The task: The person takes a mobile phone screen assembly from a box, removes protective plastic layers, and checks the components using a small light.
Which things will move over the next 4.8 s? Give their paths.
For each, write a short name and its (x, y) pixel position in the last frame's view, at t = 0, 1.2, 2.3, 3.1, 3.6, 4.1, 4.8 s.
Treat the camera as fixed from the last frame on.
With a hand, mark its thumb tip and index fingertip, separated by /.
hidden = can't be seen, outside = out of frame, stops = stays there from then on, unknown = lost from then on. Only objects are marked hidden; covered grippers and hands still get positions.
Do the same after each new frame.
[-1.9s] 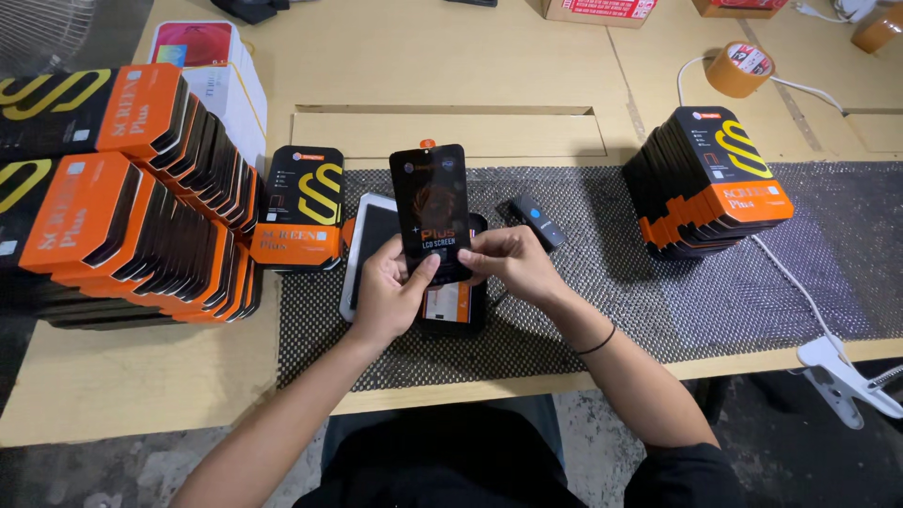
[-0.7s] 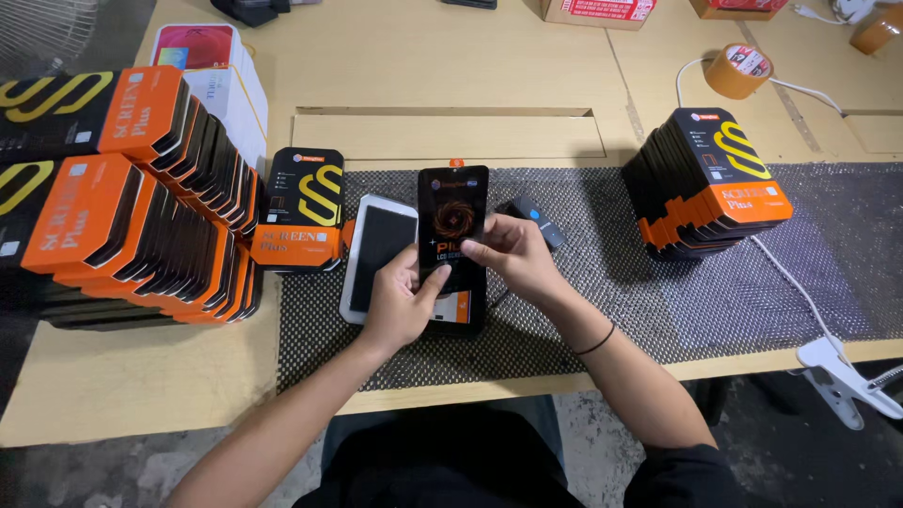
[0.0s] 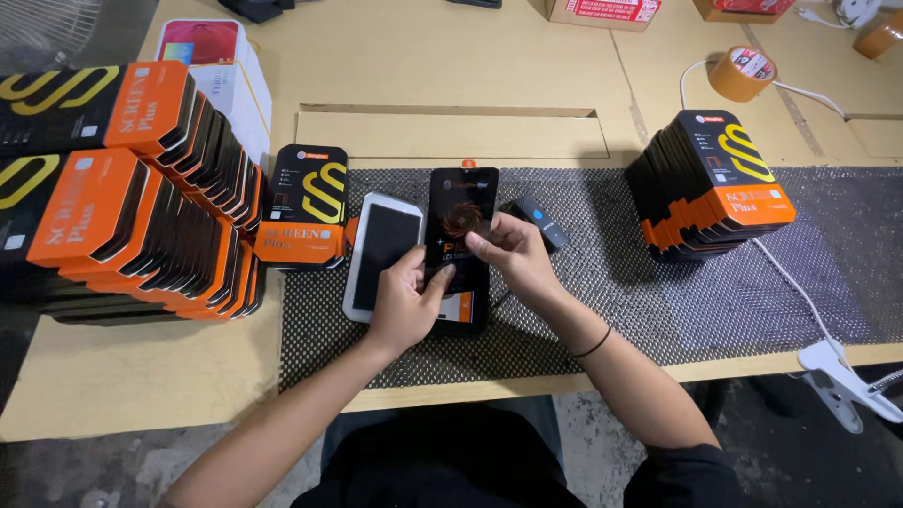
black LCD screen assembly: (460, 229) (459, 224) (458, 223) (470, 224) (472, 232) (465, 252) (470, 280)
black hinged screen box with yellow logo: (449, 302) (449, 302) (449, 302) (449, 302) (449, 302) (426, 268) (452, 270)
left hand: (444, 268)/(443, 266) (428, 253)/(433, 277) (442, 258)/(435, 278) (434, 259)/(439, 265) (426, 260)/(443, 262) (366, 229)/(344, 240) (445, 276)/(447, 250)
right hand: (464, 236)/(471, 241) (475, 238)/(473, 218) (474, 239)/(472, 219) (477, 243)/(481, 203) (493, 229)/(512, 165) (478, 251)/(484, 193) (499, 206)/(494, 199)

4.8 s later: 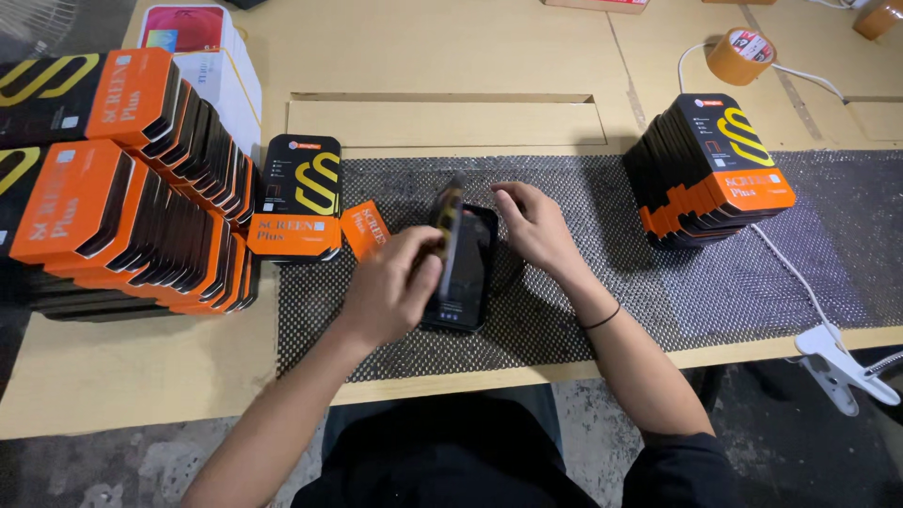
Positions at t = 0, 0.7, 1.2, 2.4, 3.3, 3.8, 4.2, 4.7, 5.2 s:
black hinged screen box with yellow logo: (449, 258) (459, 253) (459, 239) (464, 200) (310, 173) (300, 190) stops
orange Screen Plus box sleeve: (365, 229) (365, 229) (365, 229) (401, 246) (308, 216) (293, 231) stops
black hinged screen box with yellow logo: (732, 148) (732, 148) (732, 148) (732, 148) (732, 148) (732, 148) (750, 142) (731, 143) (450, 209)
orange Screen Plus box sleeve: (755, 189) (755, 189) (755, 189) (755, 189) (755, 189) (755, 189) (773, 185) (774, 198) (514, 207)
left hand: (441, 264)/(443, 238) (482, 323)/(464, 255) (416, 241)/(386, 198) (449, 277)/(405, 214) (352, 208)/(293, 188) (374, 225)/(315, 193) (438, 260)/(407, 227) (443, 258)/(415, 230) (447, 269)/(439, 214)
right hand: (496, 193)/(490, 187) (480, 236)/(485, 190) (479, 241)/(503, 160) (479, 217)/(534, 154) (495, 207)/(517, 156) (504, 200)/(519, 158) (641, 157)/(693, 116) (701, 155)/(711, 135) (478, 251)/(464, 229)

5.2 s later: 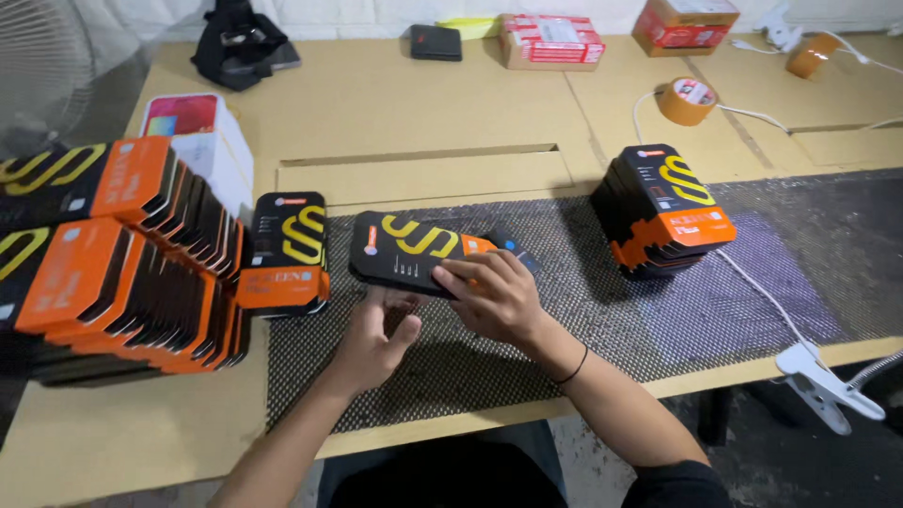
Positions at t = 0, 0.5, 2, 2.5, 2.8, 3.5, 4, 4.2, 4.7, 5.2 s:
black hinged screen box with yellow logo: (420, 257) (401, 285) (442, 284) (428, 288) (422, 287) (396, 302) (390, 304) (401, 352) stops
orange Screen Plus box sleeve: (477, 251) (415, 339) (349, 287) (349, 287) (349, 287) hidden hidden hidden hidden hidden
left hand: (420, 312)/(413, 262) (380, 270)/(396, 280) (433, 315)/(418, 270) (471, 353)/(440, 296) (465, 347)/(441, 292) (384, 294)/(368, 317) (408, 294)/(380, 257) (407, 293)/(402, 266) (389, 286)/(389, 266) (386, 286)/(387, 266)
right hand: (449, 293)/(434, 274) (436, 285)/(441, 234) (447, 267)/(471, 230) (454, 272)/(456, 254) (447, 273)/(459, 247) (435, 278)/(449, 248) (445, 279)/(458, 235) (444, 283)/(457, 243) (429, 347)/(431, 347) (419, 347)/(423, 345)

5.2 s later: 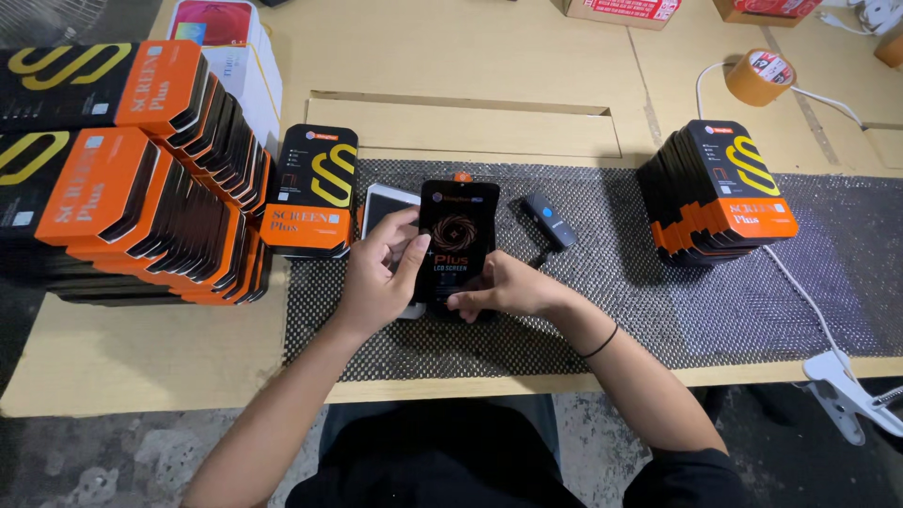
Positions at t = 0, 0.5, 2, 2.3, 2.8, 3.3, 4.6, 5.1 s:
black LCD screen assembly: (457, 246) (460, 247) (446, 230) (484, 180) (486, 179) (472, 193) (491, 173) (481, 180)
clear printed protective film: (457, 243) (460, 244) (446, 234) (478, 230) (446, 239) (499, 323) (504, 258) (496, 251)
left hand: (424, 239)/(427, 218) (427, 240)/(430, 218) (462, 190)/(465, 181) (483, 261)/(490, 249) (433, 253)/(439, 242) (548, 393)/(576, 387) (487, 256)/(437, 170) (487, 240)/(480, 234)
right hand: (448, 306)/(451, 305) (450, 307)/(451, 307) (445, 291)/(454, 307) (474, 254)/(477, 262) (464, 259)/(473, 263) (473, 268)/(453, 250) (494, 243)/(481, 235) (489, 252)/(475, 244)

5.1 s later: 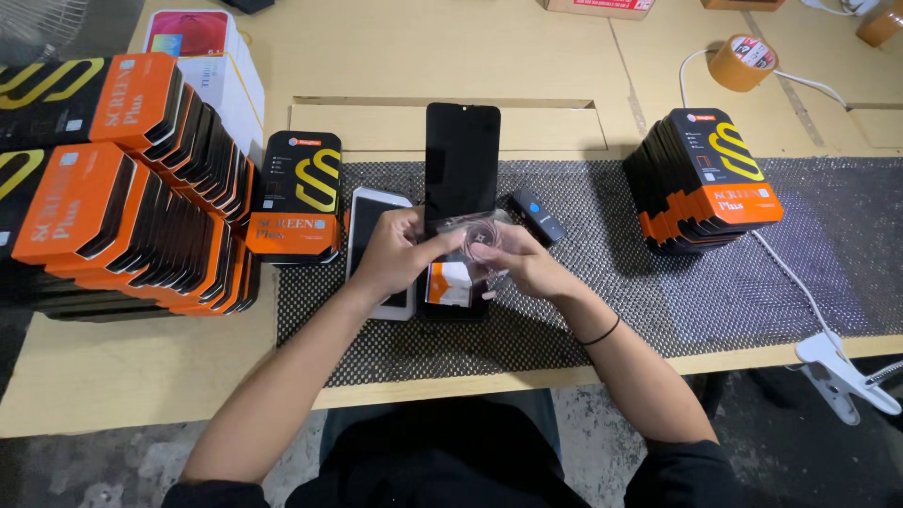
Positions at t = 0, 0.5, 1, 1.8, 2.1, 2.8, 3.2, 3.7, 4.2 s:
black LCD screen assembly: (461, 176) (432, 217) (421, 241) (472, 178) (471, 181) (485, 193) (464, 176) (479, 184) (489, 193)
clear printed protective film: (480, 247) (433, 224) (421, 241) (472, 178) (471, 181) (485, 193) (464, 176) (479, 184) (489, 193)
left hand: (468, 236)/(461, 230) (442, 208)/(434, 206) (380, 168)/(371, 230) (414, 195)/(449, 235) (445, 219)/(448, 245) (451, 225)/(445, 262) (429, 218)/(439, 236) (449, 223)/(447, 256) (461, 235)/(450, 273)
right hand: (473, 248)/(460, 241) (451, 282)/(452, 294) (448, 301)/(454, 311) (477, 247)/(470, 252) (467, 243)/(467, 248) (472, 223)/(476, 216) (507, 207)/(483, 194) (482, 221)/(477, 219) (484, 224)/(485, 212)

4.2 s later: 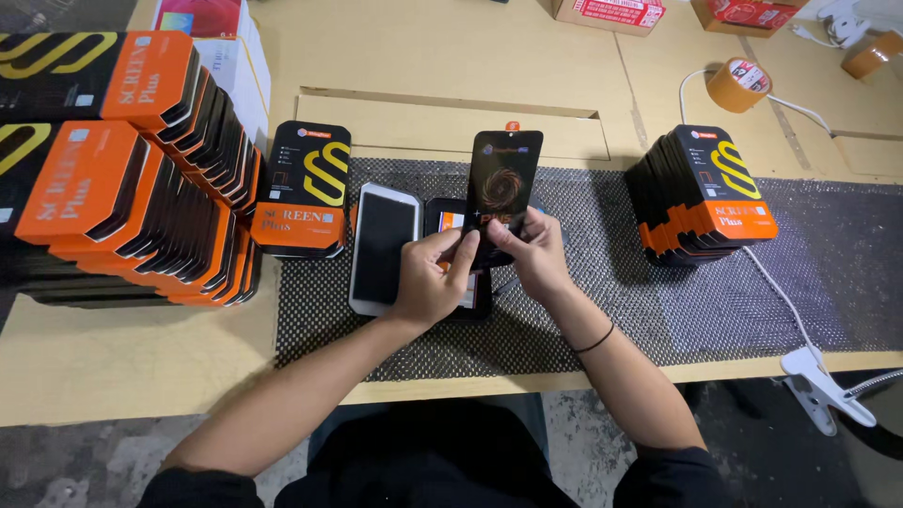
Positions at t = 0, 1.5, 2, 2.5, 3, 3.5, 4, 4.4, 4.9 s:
black LCD screen assembly: (501, 195) (481, 181) (479, 179) (470, 184) (434, 181) (443, 188) (453, 165) (447, 162) (452, 168)
clear printed protective film: (501, 195) (481, 181) (479, 179) (470, 184) hidden hidden hidden hidden hidden
left hand: (473, 235)/(460, 272) (445, 220)/(454, 230) (441, 219)/(450, 224) (462, 219)/(419, 165) (442, 202)/(461, 202) (438, 203)/(434, 188) (459, 216)/(449, 168) (456, 212)/(448, 166) (465, 221)/(452, 174)
right hand: (492, 225)/(493, 214) (489, 234)/(489, 203) (486, 234)/(481, 207) (485, 230)/(481, 213) (476, 247)/(468, 228) (469, 265)/(469, 244) (467, 258)/(471, 214) stops

